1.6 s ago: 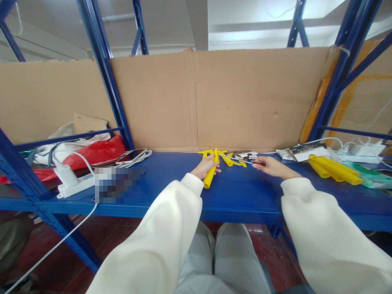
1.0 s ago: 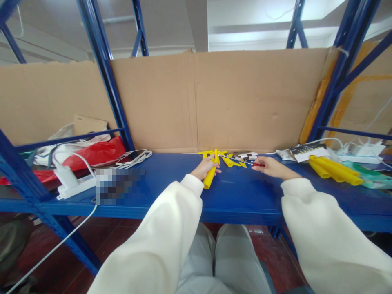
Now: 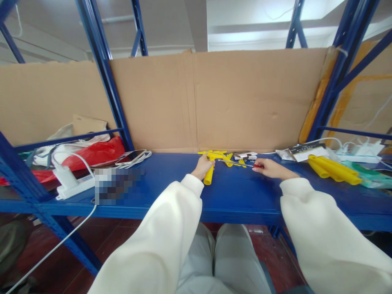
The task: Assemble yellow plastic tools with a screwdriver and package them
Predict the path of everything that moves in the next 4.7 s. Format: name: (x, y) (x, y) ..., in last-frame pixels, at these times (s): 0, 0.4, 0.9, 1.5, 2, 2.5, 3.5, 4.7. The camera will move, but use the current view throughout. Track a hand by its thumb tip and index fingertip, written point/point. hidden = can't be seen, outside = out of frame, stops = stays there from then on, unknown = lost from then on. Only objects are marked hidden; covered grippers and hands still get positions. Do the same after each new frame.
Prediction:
yellow plastic scraper: (210, 169) (210, 167) (209, 168) (209, 168) (209, 168) (209, 168) (208, 168) (195, 152)
black and white packaging sleeve: (246, 155) (246, 155) (246, 155) (246, 155) (244, 156) (246, 151) (234, 148) (216, 155)
right hand: (251, 168)/(257, 169) (252, 172)/(254, 173) (251, 173)/(254, 174) (250, 162)/(250, 160) (246, 156)/(249, 153) (248, 150)/(254, 147) (240, 148)/(244, 145) (225, 156)/(226, 154)

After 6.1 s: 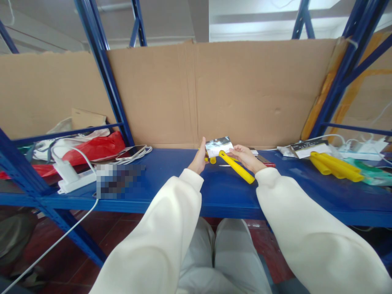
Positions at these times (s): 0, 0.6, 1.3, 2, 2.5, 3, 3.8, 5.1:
yellow plastic scraper: (232, 163) (230, 169) (252, 151) (303, 166) (304, 168) stops
black and white packaging sleeve: (219, 147) (218, 158) (234, 137) (283, 154) (289, 154) stops
yellow plastic scraper: hidden hidden (206, 152) (206, 152) (206, 152) (206, 152) (204, 153) (202, 144)
right hand: (225, 149)/(231, 150) (219, 159)/(220, 149) (244, 149)/(233, 146) (289, 162)/(279, 160) (299, 166)/(292, 166) (266, 151)/(265, 149) (247, 157)/(243, 159) (247, 158)/(243, 161)

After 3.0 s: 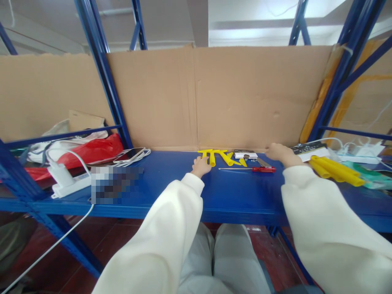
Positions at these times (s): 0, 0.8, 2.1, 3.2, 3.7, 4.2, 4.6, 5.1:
yellow plastic scraper: (205, 154) (204, 156) (202, 147) (212, 160) (212, 164) (212, 165) stops
left hand: (209, 166)/(208, 157) (205, 165)/(207, 161) (208, 154)/(207, 147) (215, 160)/(213, 154) (217, 164)/(214, 160) (220, 165)/(218, 161) (221, 168)/(219, 165) (222, 169)/(221, 166)
right hand: (266, 154)/(265, 152) (247, 161)/(243, 162) (246, 161)/(243, 164) (244, 167)/(249, 170) (255, 164)/(256, 165) (258, 159)/(255, 160) (256, 157)/(265, 160) (255, 159)/(265, 161)

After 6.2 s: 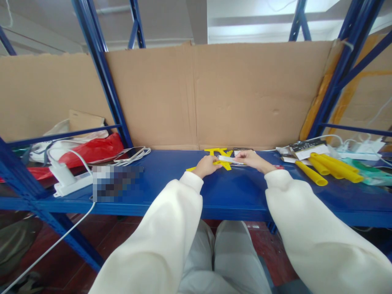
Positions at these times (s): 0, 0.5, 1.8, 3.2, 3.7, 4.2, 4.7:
left hand: (221, 166)/(220, 163) (221, 163)/(219, 160) (222, 163)/(222, 158) (226, 166)/(234, 160) (218, 165)/(223, 161) stops
right hand: (229, 159)/(235, 162) (225, 162)/(237, 166) (224, 161)/(231, 166) (228, 153)/(233, 157) (237, 154)/(233, 155) (240, 161)/(242, 161) (244, 162)/(244, 159)

